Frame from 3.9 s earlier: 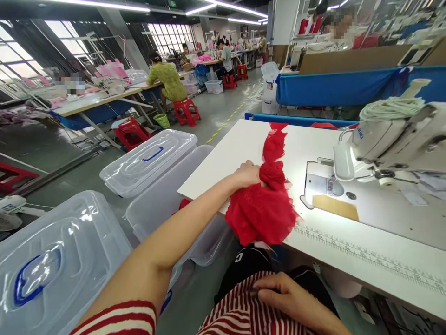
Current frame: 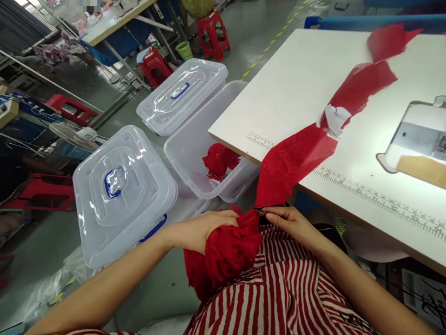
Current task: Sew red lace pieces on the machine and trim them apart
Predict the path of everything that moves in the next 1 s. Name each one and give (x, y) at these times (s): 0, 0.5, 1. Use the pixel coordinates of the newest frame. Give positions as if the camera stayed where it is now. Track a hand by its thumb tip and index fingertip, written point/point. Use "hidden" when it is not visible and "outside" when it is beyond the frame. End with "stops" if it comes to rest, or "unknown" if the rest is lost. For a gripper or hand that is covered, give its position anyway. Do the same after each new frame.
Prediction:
large bundle of red lace pieces: (277, 202) (239, 251) (296, 174)
chain of sewn red lace pieces: (356, 82) (354, 103) (426, 46)
metal thread snips: (263, 211) (294, 229) (348, 261)

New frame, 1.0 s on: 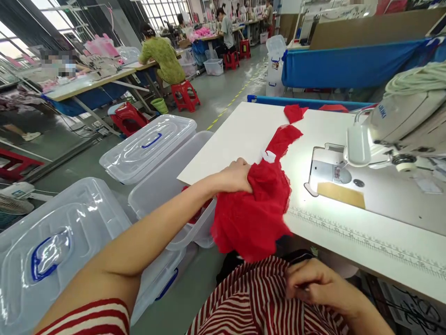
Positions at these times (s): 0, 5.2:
large bundle of red lace pieces: (252, 212) outside
chain of sewn red lace pieces: (282, 141) (293, 127)
left hand: (260, 200)/(255, 190) outside/(397, 188)

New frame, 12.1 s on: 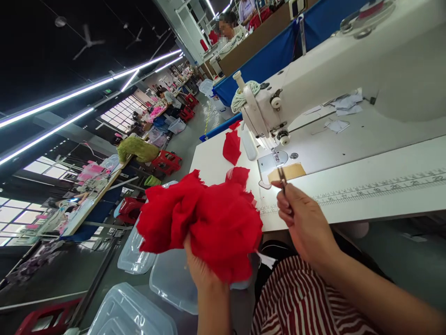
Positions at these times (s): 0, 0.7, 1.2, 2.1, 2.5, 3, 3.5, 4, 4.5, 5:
large bundle of red lace pieces: (202, 221) (177, 215) (182, 204) (175, 208) (127, 281) (180, 266) stops
metal thread snips: (283, 181) (250, 222) (257, 207) (261, 193) (254, 197) (236, 241) (233, 241) (242, 224) (261, 206) (353, 114)
small white paper label: hidden hidden hidden (237, 242) (237, 242) (237, 242) (235, 252) (249, 242) (265, 185) (341, 109)
left hand: (184, 221)/(189, 207) (167, 215)/(173, 201) (179, 201)/(179, 190) (175, 208)/(166, 200) (129, 275)/(129, 266) (192, 260)/(185, 260) (230, 248)/(238, 254) (239, 249)/(247, 253) (229, 191)/(224, 183) (228, 173)/(227, 176)
right hand: (284, 184)/(272, 188) (257, 229)/(251, 220) (263, 211)/(263, 204) (262, 200)/(266, 199) (253, 210)/(256, 207) (241, 244)/(254, 250) (235, 243)/(246, 248) (244, 229)/(244, 225) (265, 204)/(264, 203) (351, 120)/(347, 105)

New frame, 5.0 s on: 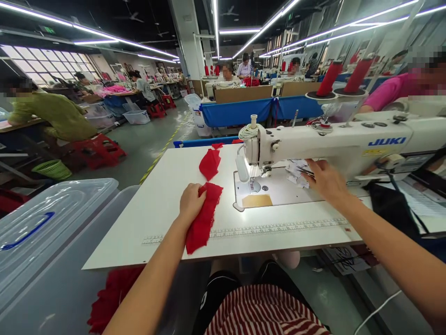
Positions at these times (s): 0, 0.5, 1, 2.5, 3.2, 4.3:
small bundle of red lace pieces: (204, 216) outside outside outside outside outside
chain of sewn red lace pieces: (210, 164) (206, 195) (207, 203) (214, 200) (213, 201) (211, 195)
metal thread snips: (307, 171) (255, 266) (214, 319) (207, 317) (206, 319) (220, 303)
left hand: (207, 188)/(204, 190) (188, 332)/(205, 304) outside outside outside outside/(178, 317)
right hand: (306, 174)/(304, 165) (246, 272)/(249, 285) (211, 322)/outside (208, 316)/(203, 325) (205, 321)/outside (217, 299)/(212, 304)

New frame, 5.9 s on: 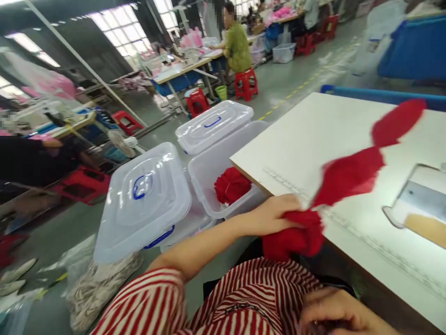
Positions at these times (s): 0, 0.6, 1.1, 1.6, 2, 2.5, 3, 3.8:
small bundle of red lace pieces: (294, 234) (254, 258) (261, 259) (312, 203) (286, 239) (249, 257) (248, 262) (292, 209)
chain of sewn red lace pieces: (355, 172) (336, 166) (346, 162) (359, 133) (334, 158) (322, 157) (321, 160) (350, 141)
metal thread snips: hidden (274, 239) (280, 241) (283, 256) (279, 251) (274, 244) (267, 245) (286, 277)
left hand: (309, 223)/(305, 223) (258, 254)/(258, 258) (260, 257)/(263, 264) (343, 172)/(340, 151) (293, 230)/(290, 220) (251, 249)/(253, 244) (246, 254)/(254, 252) (313, 183)/(315, 179)

